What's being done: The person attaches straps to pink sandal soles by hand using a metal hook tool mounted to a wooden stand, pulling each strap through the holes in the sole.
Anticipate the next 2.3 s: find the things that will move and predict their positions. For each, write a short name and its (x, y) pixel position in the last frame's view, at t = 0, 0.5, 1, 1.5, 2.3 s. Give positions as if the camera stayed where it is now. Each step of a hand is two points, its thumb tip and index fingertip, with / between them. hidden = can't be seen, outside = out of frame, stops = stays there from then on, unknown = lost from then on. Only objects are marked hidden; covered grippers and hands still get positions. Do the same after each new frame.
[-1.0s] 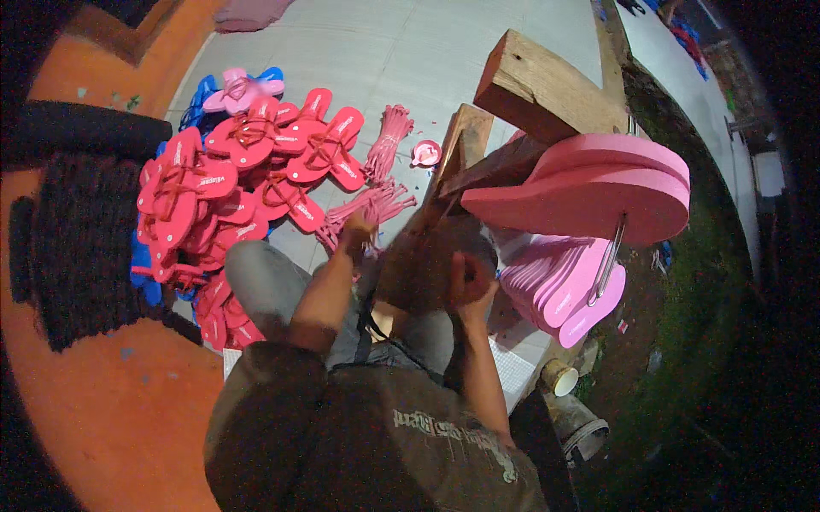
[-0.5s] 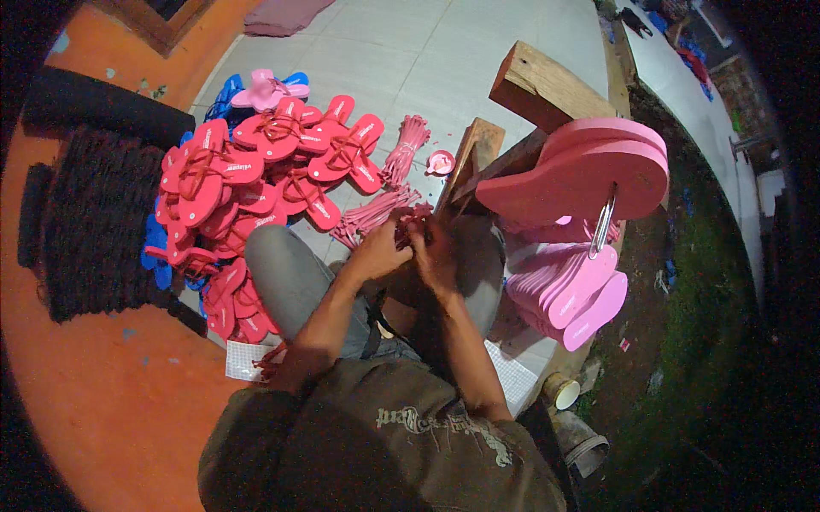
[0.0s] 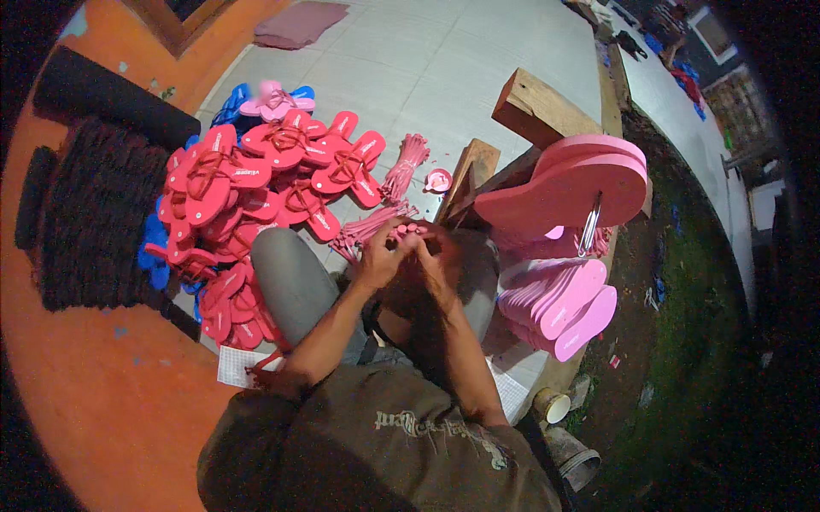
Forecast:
pink sandal strap: (410, 232) (411, 301) (427, 293) (488, 347) (423, 423)
pink sandal strap: hidden (378, 244) (388, 253) (389, 262) (394, 301)
left hand: (406, 238)/(404, 227) (353, 192)/(361, 203) (365, 204)/(374, 214) (360, 179)/(360, 184) (359, 429)/(350, 416)
right hand: (420, 234)/(422, 228) (417, 315)/(423, 310) (431, 293)/(432, 294) (514, 341)/(512, 334) (495, 458)/(488, 459)

